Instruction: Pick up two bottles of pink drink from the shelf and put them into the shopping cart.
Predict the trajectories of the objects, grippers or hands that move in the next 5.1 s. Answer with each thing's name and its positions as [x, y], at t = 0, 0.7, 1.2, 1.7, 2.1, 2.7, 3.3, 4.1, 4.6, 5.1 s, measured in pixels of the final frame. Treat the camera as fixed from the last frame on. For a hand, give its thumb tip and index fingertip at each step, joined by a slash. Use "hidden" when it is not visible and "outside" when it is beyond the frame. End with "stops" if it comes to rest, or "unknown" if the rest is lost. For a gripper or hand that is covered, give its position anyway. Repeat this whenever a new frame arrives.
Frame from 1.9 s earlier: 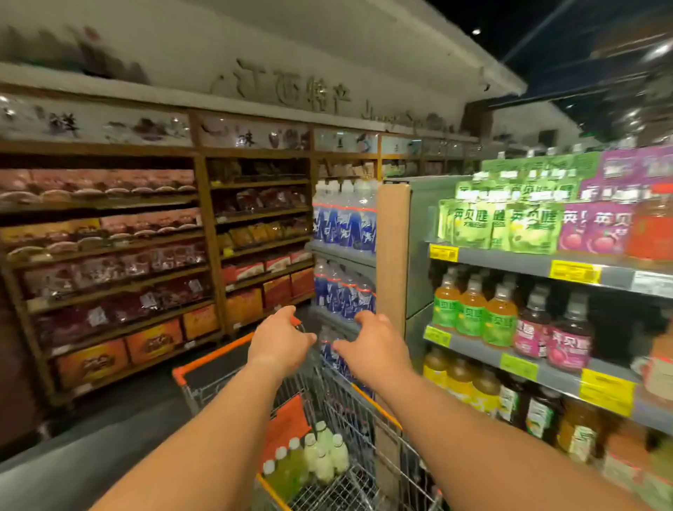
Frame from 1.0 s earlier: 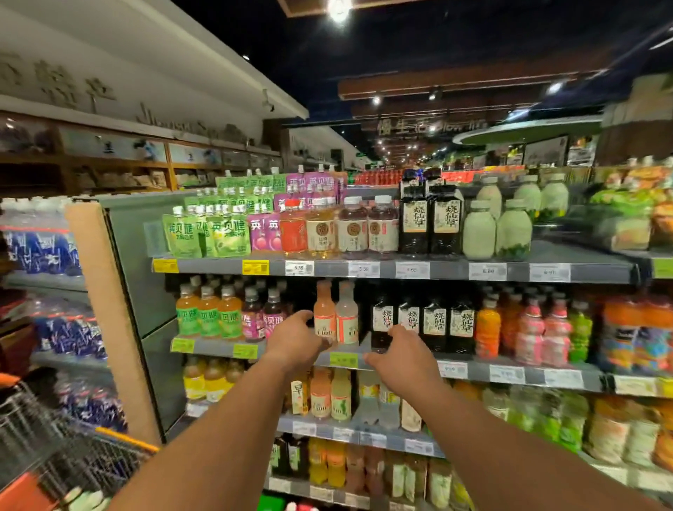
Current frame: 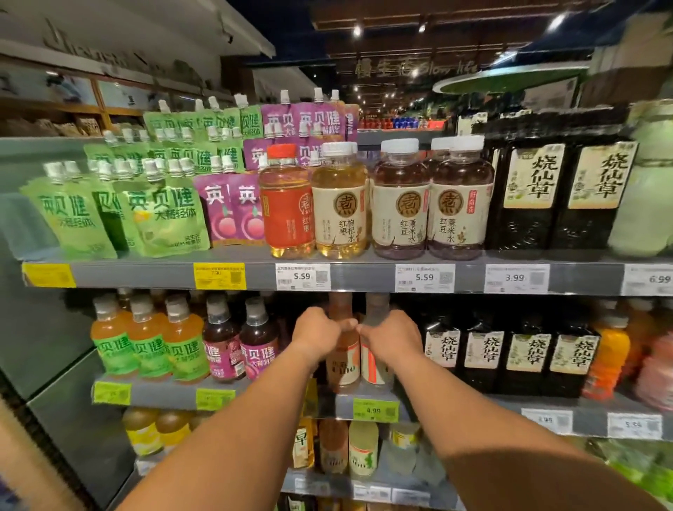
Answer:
peach-colored drink bottle with white cap: [342, 348] [273, 380] outside outside outside outside outside outside stops
cloudy white drink bottle with white cap: [375, 342] [308, 356] outside outside outside outside outside outside stops
left hand: [357, 322]/[343, 326] [282, 357]/[269, 350] outside outside outside outside outside outside outside unknown
right hand: [356, 325]/[375, 331] [297, 363]/[310, 329] outside outside outside outside outside outside unknown

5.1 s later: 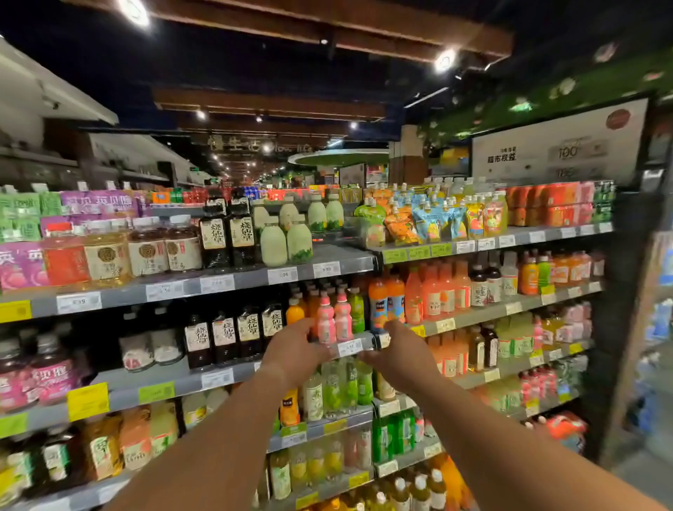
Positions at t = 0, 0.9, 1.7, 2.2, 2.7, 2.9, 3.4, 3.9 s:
small pink sport-cap bottle: [326, 320] [326, 320] [329, 315] [291, 319] [40, 464] outside outside outside
small pink sport-cap bottle: [343, 317] [343, 317] [343, 310] [314, 312] [98, 441] outside outside outside
left hand: [332, 347]/[316, 318] [337, 312]/[321, 304] [338, 313]/[324, 308] [301, 315]/[290, 310] [62, 450]/[42, 450] outside outside outside
right hand: [358, 350]/[383, 326] [346, 315]/[357, 306] [340, 312]/[347, 305] [304, 311]/[307, 307] [77, 435]/[89, 432] outside outside outside

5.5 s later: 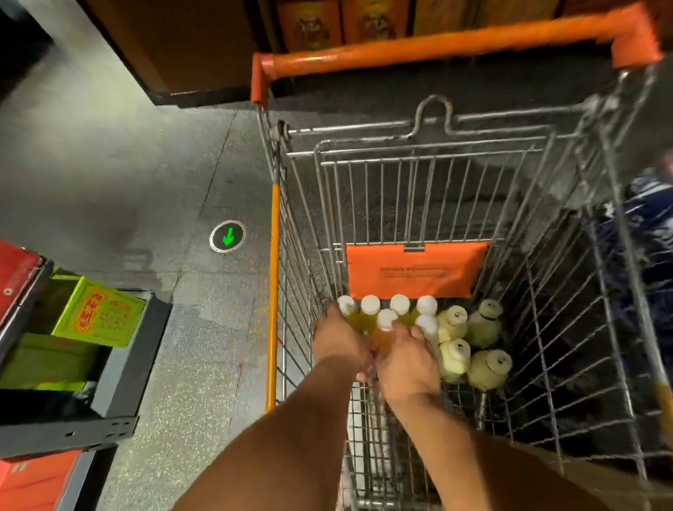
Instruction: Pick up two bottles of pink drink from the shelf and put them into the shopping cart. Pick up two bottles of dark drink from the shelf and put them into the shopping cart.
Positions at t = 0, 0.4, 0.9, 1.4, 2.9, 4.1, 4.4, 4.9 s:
left hand: [353, 331]/[338, 304] [301, 353]/[312, 282] unknown
right hand: [377, 348]/[390, 326] [374, 381]/[436, 349] unknown

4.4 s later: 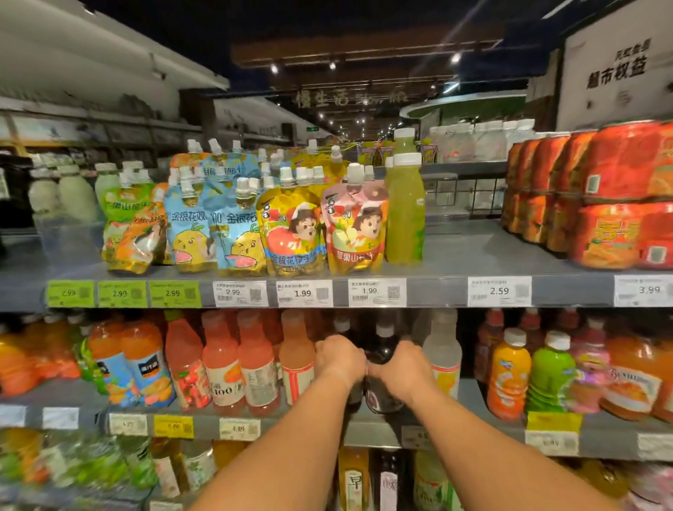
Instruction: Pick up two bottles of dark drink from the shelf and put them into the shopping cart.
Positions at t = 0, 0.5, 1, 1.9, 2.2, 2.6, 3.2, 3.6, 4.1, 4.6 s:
dark drink bottle with white cap: [345, 358] [341, 369] outside outside outside outside outside outside outside outside
dark drink bottle with white cap: [384, 367] [381, 369] outside outside outside outside outside outside outside outside
left hand: [358, 345]/[339, 348] [359, 371]/[332, 345] outside outside outside outside outside outside outside outside
right hand: [361, 360]/[386, 357] [358, 378]/[393, 339] outside/[110, 468] outside outside outside outside outside outside outside

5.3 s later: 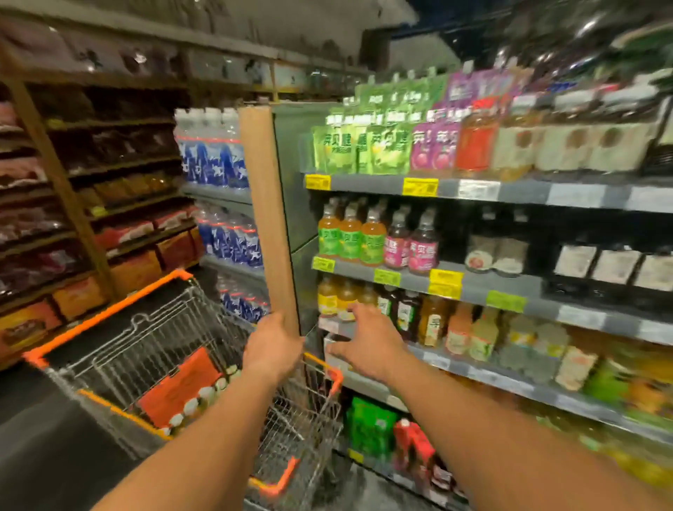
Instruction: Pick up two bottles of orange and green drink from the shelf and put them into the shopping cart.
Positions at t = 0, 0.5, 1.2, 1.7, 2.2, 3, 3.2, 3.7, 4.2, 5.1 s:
small bright orange drink bottle: hidden outside outside outside outside outside hidden hidden outside [422, 487]
small bright green drink bottle: hidden hidden hidden hidden hidden hidden hidden hidden outside [445, 424]
left hand: [305, 337]/[289, 318] outside unknown
right hand: [321, 345]/[344, 309] outside unknown

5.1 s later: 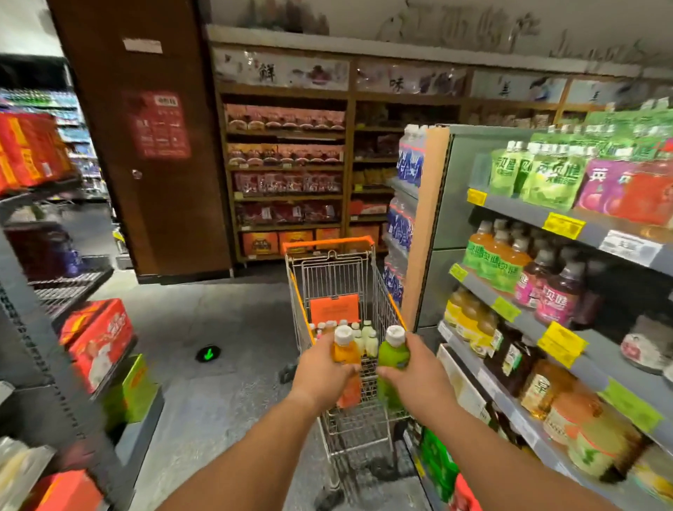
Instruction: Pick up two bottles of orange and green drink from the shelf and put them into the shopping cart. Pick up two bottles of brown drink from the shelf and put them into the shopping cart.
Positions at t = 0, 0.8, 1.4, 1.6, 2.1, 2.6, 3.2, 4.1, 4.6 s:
small bright orange drink bottle: [346, 367] [343, 314] [344, 336] [344, 346] [344, 351] stops
small bright green drink bottle: [393, 367] [364, 314] [357, 338] [354, 348] stops
left hand: [360, 368]/[354, 347] [350, 309]/[345, 299] [342, 328]/[342, 330] [343, 338]/[341, 338] [340, 344]/[337, 342] [335, 320]/[332, 315] [356, 314]/[360, 296] [478, 422]/[480, 375] [547, 401]/[546, 385]
right hand: [374, 369]/[390, 342] [355, 312]/[363, 301] [354, 328]/[350, 331] [352, 344]/[352, 339] [348, 344]/[353, 337] [350, 320]/[358, 315] [366, 321]/[399, 319] [491, 456]/[542, 468] [545, 414]/[584, 436]

